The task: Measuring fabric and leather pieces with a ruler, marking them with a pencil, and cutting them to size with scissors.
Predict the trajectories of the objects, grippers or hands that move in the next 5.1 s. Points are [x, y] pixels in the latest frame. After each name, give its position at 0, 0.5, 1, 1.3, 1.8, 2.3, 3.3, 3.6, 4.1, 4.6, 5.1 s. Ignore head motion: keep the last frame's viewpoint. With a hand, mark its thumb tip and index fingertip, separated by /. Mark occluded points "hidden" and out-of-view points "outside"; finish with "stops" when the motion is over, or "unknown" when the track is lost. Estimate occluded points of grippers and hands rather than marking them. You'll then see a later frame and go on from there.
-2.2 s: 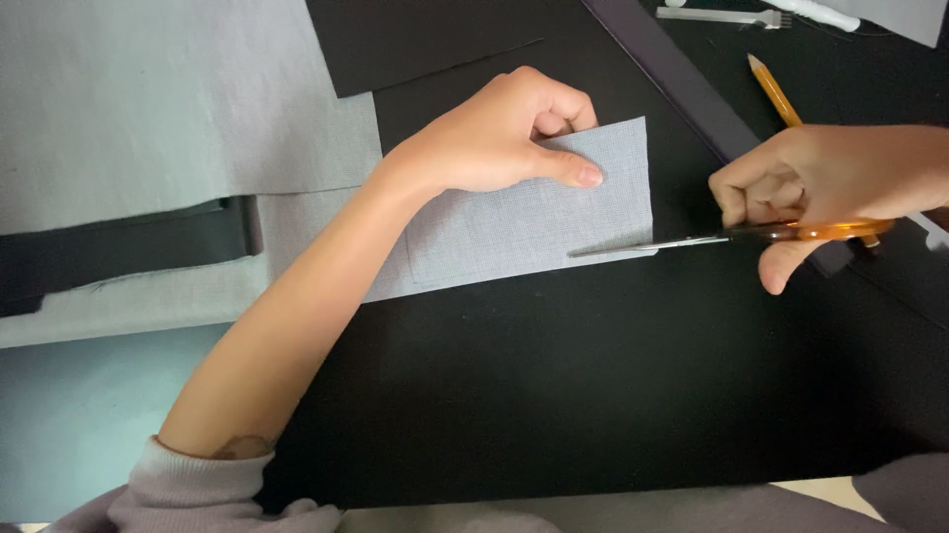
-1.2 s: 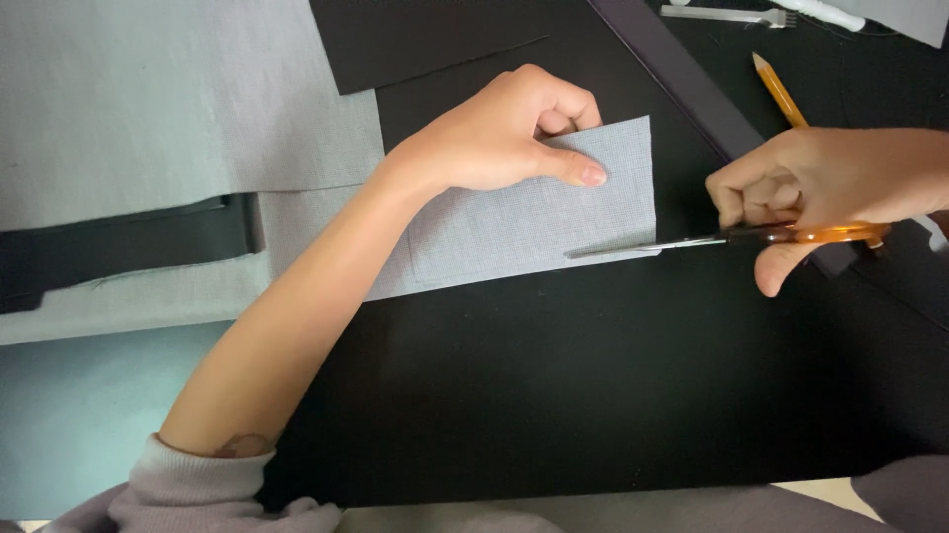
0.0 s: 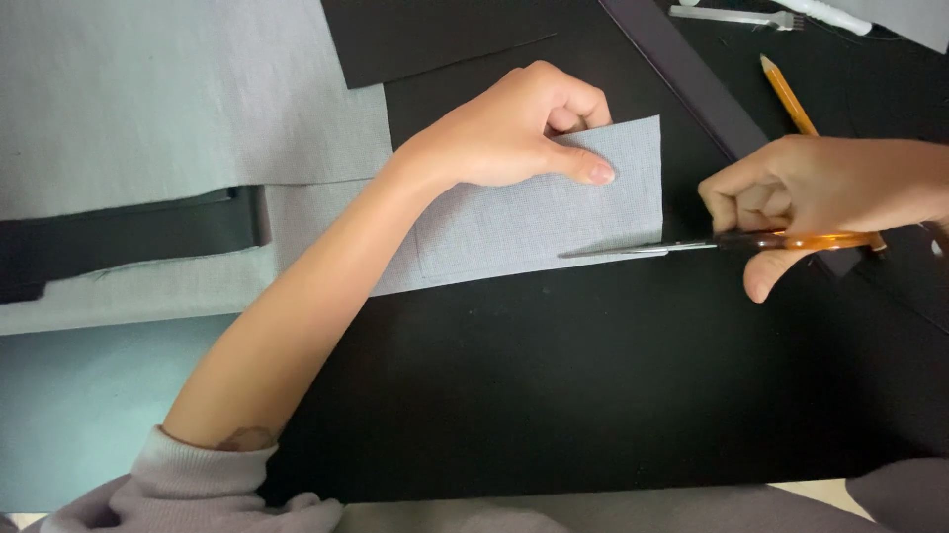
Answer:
orange-handled scissors: [727, 241] [714, 242] [701, 243] [698, 241] [681, 242] [679, 243] [670, 244] [664, 247] [674, 245] [678, 239] [678, 236]
long light grey fabric piece: [483, 231] [485, 230] [484, 230] [484, 229] [483, 228] [481, 228] [482, 227] [479, 226] [438, 241] [426, 253] [428, 255]
left hand: [613, 178]/[568, 160] [615, 178]/[576, 163] [614, 176]/[573, 161] [616, 176]/[574, 159] [614, 176]/[573, 158] [614, 174]/[574, 158] [615, 173]/[578, 159] [611, 166]/[584, 158] [490, 190]/[456, 187] [493, 182]/[483, 178] [494, 185]/[484, 177]
right hand: [737, 300]/[760, 248] [722, 298]/[754, 242] [714, 307]/[741, 249] [709, 301]/[740, 246] [693, 301]/[723, 240] [692, 299]/[715, 246] [678, 301]/[719, 241] [675, 305]/[696, 255] [686, 303]/[690, 243] [692, 294]/[679, 245] [696, 291]/[688, 231]

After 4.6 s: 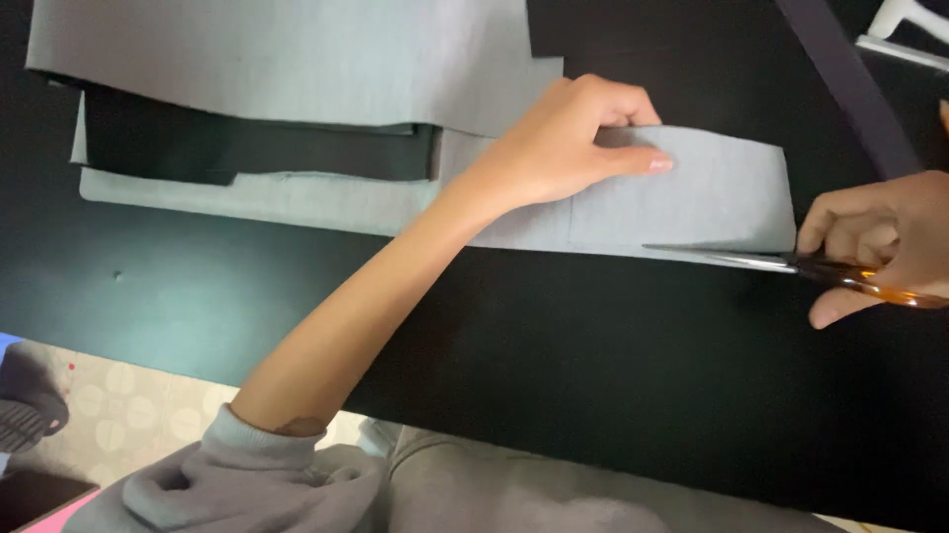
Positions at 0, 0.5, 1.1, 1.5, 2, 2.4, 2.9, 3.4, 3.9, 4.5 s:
orange-handled scissors: [802, 266] [804, 263] [796, 251] [789, 255] [781, 262] stops
right hand: [807, 323]/[801, 272] [813, 320]/[815, 260] [812, 302]/[822, 256] [818, 311]/[828, 258] [803, 314]/[813, 261] [822, 315]/[827, 261] [804, 320]/[821, 256] [811, 325]/[827, 253] [803, 323]/[813, 260] [798, 318]/[804, 261]

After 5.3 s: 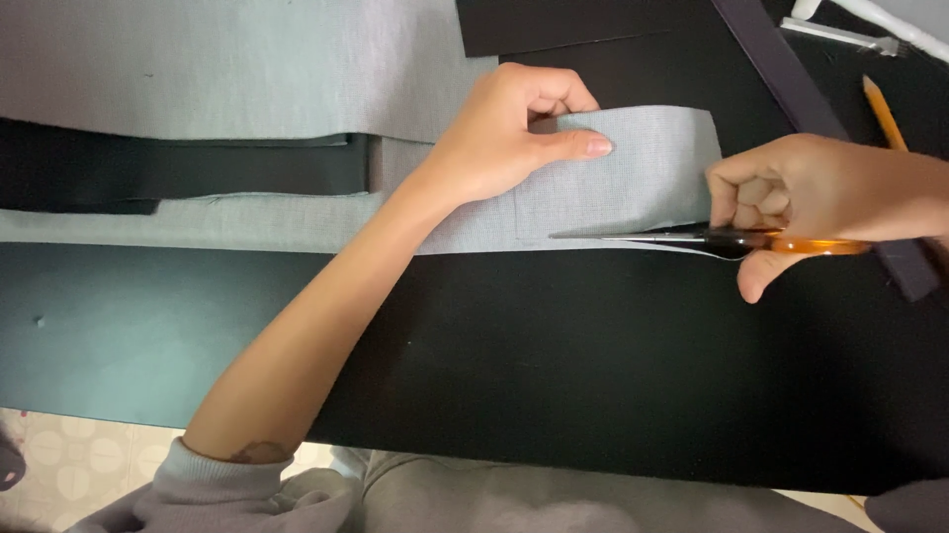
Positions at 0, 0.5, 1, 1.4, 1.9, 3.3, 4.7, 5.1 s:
orange-handled scissors: [712, 240] [711, 240] [699, 237] [699, 238] [684, 237] [651, 238] [642, 244] [643, 246]
long light grey fabric piece: [528, 210] [527, 210] [528, 210] [529, 211] [529, 211] [528, 210] [486, 218] [484, 221]
left hand: [613, 150]/[591, 143] [614, 151]/[591, 145] [612, 145]/[593, 140] [614, 149]/[598, 139] [617, 149]/[599, 140] [618, 146]/[601, 140] [522, 191]/[472, 169] [522, 192]/[504, 165]
right hand: [739, 298]/[738, 241] [727, 295]/[745, 252] [722, 296]/[732, 240] [717, 294]/[738, 236] [708, 297]/[711, 242] [679, 280]/[682, 247] [656, 312]/[671, 252] [658, 314]/[667, 253]

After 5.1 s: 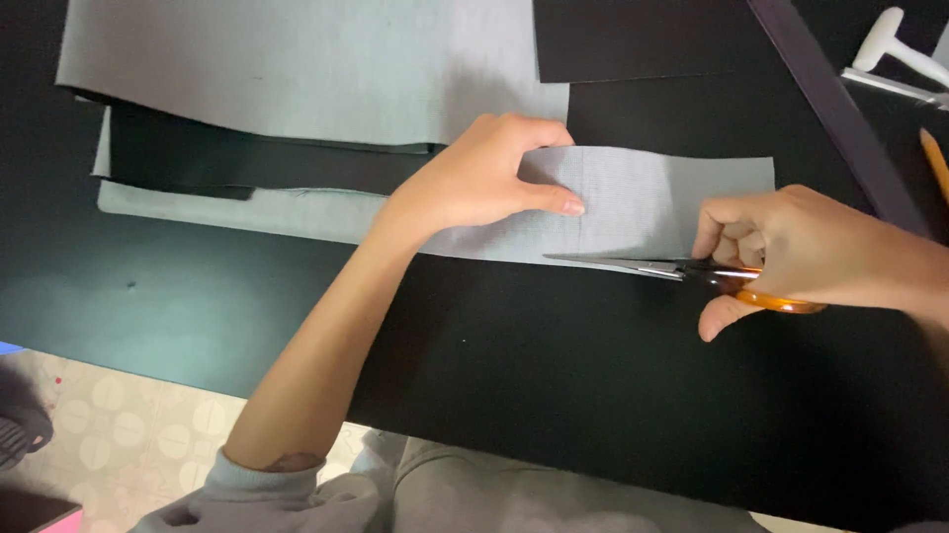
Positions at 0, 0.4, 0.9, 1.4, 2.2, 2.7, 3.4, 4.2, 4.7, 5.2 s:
orange-handled scissors: [687, 271] [678, 277] [684, 307] [684, 307] [684, 307] [684, 307] [673, 297] [693, 287] stops
long light grey fabric piece: [541, 232] [535, 236] [524, 226] [523, 224] [528, 202] [528, 202] [526, 228] [531, 224] stops
left hand: [580, 208]/[564, 183] [581, 215]/[572, 189] [570, 214]/[526, 155] [569, 217]/[564, 179] outside [698, 408]/[726, 373] [592, 226]/[556, 152] [597, 214]/[556, 150] [603, 216]/[556, 137] [604, 222]/[553, 152]
right hand: [698, 337]/[711, 279] [729, 322]/[703, 268] outside outside [604, 531]/[594, 511] [741, 449]/[727, 394] [713, 342]/[685, 280] [704, 328]/[701, 301] [714, 347]/[714, 299] [716, 318]/[688, 289]

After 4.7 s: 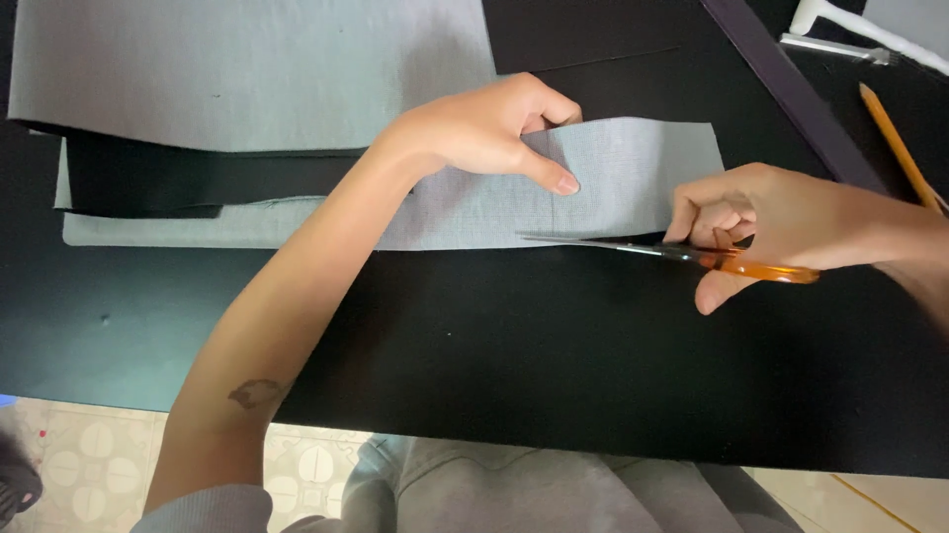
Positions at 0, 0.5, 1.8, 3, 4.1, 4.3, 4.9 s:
orange-handled scissors: [670, 253] [669, 252] [672, 244] [663, 248] [649, 382] [641, 367] [598, 324]
long light grey fabric piece: [512, 207] [511, 208] [512, 205] [510, 205] [521, 195] [521, 191] [517, 183]
left hand: [575, 193]/[521, 120] [577, 199]/[519, 135] [581, 196]/[526, 149] [584, 199]/[526, 142] [619, 194]/[597, 173] [621, 186]/[634, 171] [624, 156]/[634, 146]
right hand: [695, 309]/[690, 263] [693, 281]/[664, 257] [698, 269]/[668, 252] [687, 271]/[688, 263] [641, 440]/[633, 395] [614, 414]/[620, 375] [561, 383]/[615, 361]

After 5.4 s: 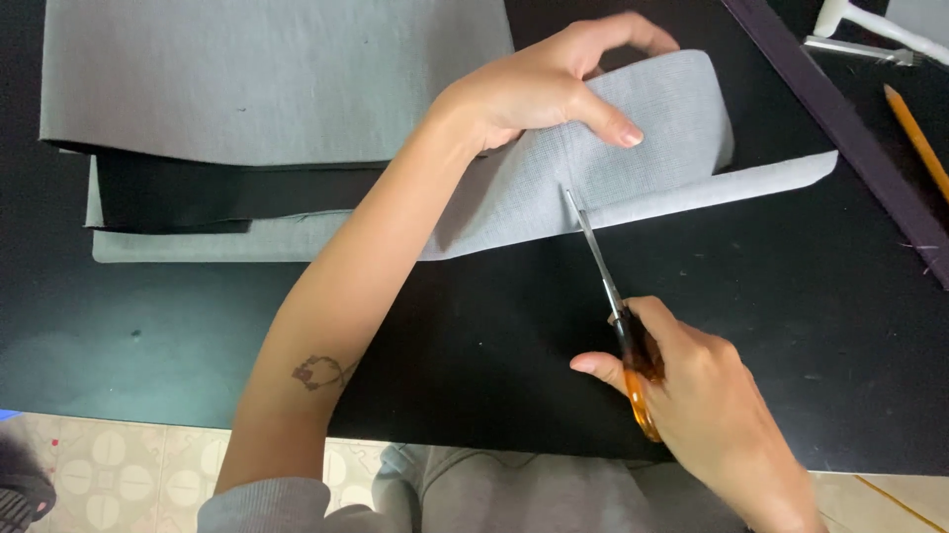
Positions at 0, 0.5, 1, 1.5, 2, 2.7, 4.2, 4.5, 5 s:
orange-handled scissors: [618, 311] [628, 301] [635, 292] [628, 288] [628, 291] [623, 286] [614, 281] stops
left hand: [635, 145]/[674, 63] [615, 137]/[658, 117] [618, 127]/[663, 90] [622, 126]/[662, 91] [620, 127]/[663, 94] [621, 128]/[664, 94] [627, 132]/[667, 99] [627, 135]/[671, 97] [632, 140]/[674, 102]
right hand: [583, 370]/[629, 344] [601, 356]/[615, 332] [609, 353]/[628, 336] [603, 351]/[642, 341] [608, 351]/[625, 344] [603, 340]/[616, 344] [592, 329]/[601, 335] [593, 324]/[601, 333] [588, 321]/[596, 326]

